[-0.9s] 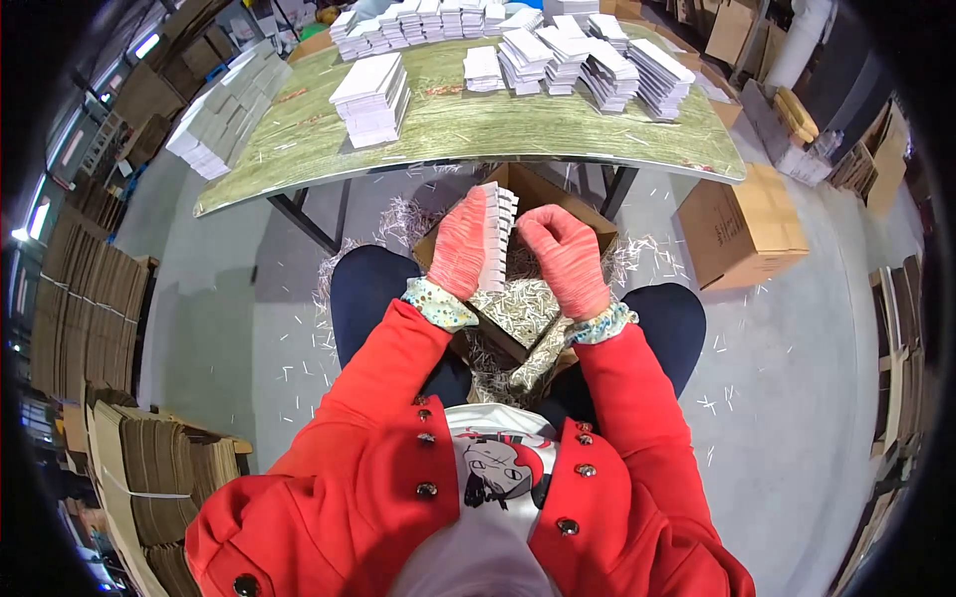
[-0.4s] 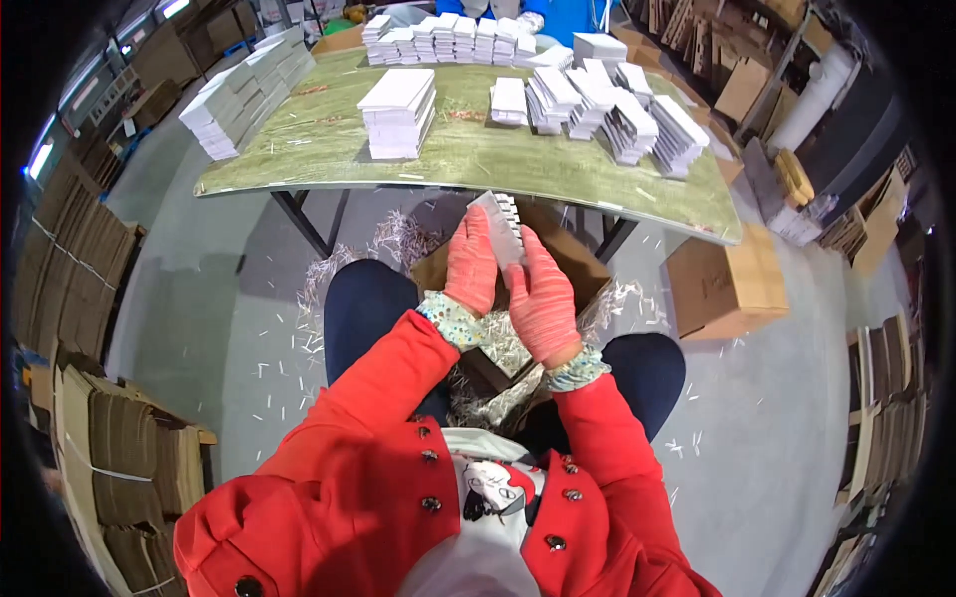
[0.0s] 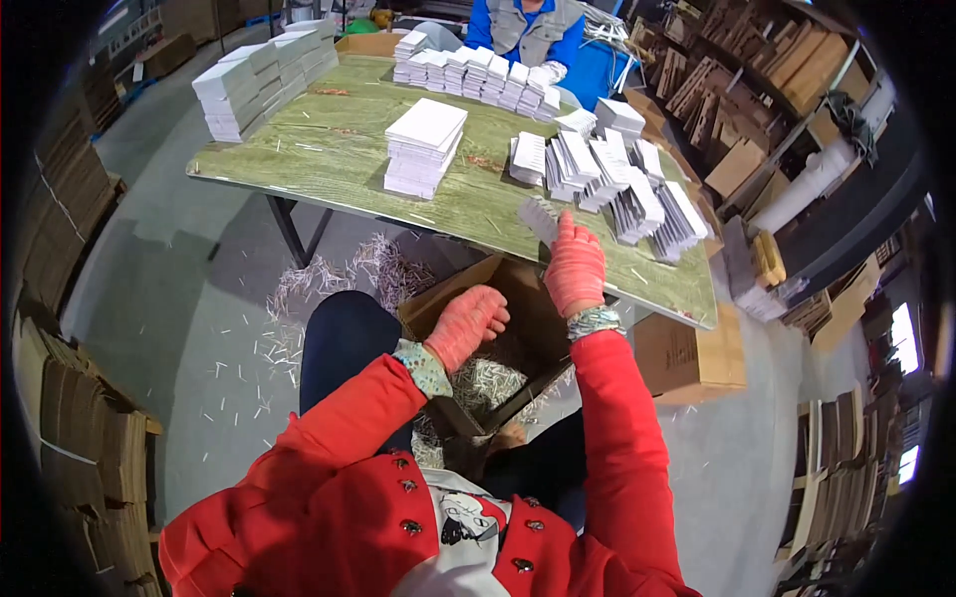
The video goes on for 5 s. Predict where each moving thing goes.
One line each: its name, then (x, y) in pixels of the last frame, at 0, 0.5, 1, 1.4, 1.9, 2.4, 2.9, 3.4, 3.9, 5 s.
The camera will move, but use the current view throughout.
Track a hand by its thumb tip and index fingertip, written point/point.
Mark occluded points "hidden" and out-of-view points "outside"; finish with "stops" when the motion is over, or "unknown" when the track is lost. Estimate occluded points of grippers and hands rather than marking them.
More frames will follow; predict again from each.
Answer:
narrow bundle of white slotted cardboard strips: (542, 221) (527, 127) (519, 131) hidden hidden hidden (526, 145) stops
bundle of white die-cut cardboard sheets: (427, 125) (427, 125) (427, 125) (427, 125) (424, 116) (429, 106) (513, 205) (551, 216) (549, 266) (494, 399)
left hand: (491, 290)/(498, 300) (448, 291)/(455, 301) (415, 291)/(422, 303) (302, 171)/(308, 165) (329, 127)/(330, 119) (321, 132)/(321, 123) (408, 218)/(412, 207) (540, 219)/(541, 200) (593, 243)/(596, 238) (515, 375)/(523, 375)
right hand: (561, 243)/(565, 210) (482, 128)/(491, 116) (470, 130)/(481, 127) (410, 108)/(426, 113) (379, 117)/(401, 122) (381, 98)/(395, 93) (495, 196)/(492, 174) (567, 234)/(569, 214) (620, 241)/(611, 233) (550, 371)/(536, 363)

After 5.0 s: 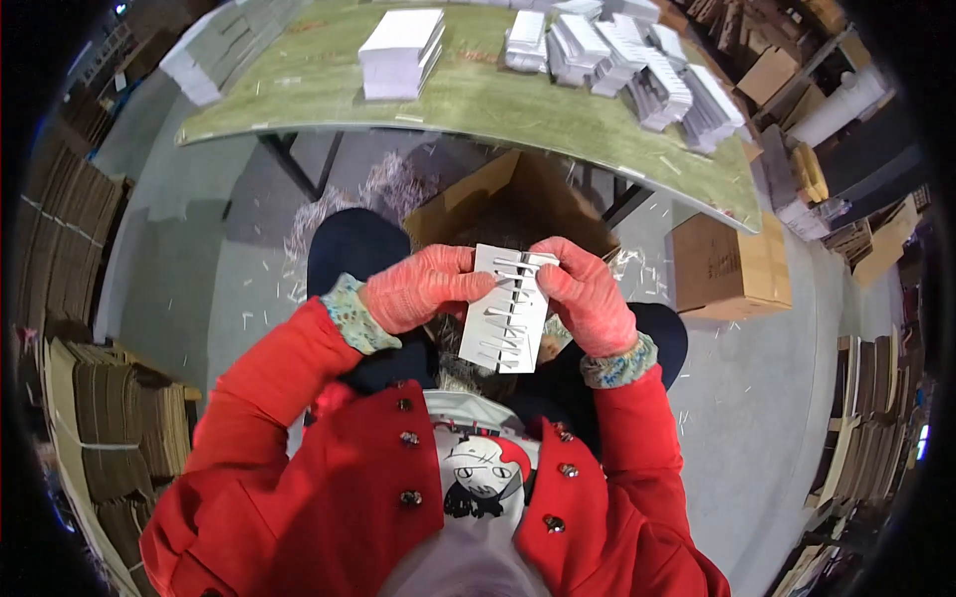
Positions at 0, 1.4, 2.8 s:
bundle of white die-cut cardboard sheets: (506, 309) (511, 289) (506, 325)
left hand: (496, 272)/(515, 273) (472, 289)/(483, 269) (479, 354)/(491, 325)
right hand: (546, 264)/(532, 256) (553, 293)/(531, 276) (591, 279)/(574, 269)

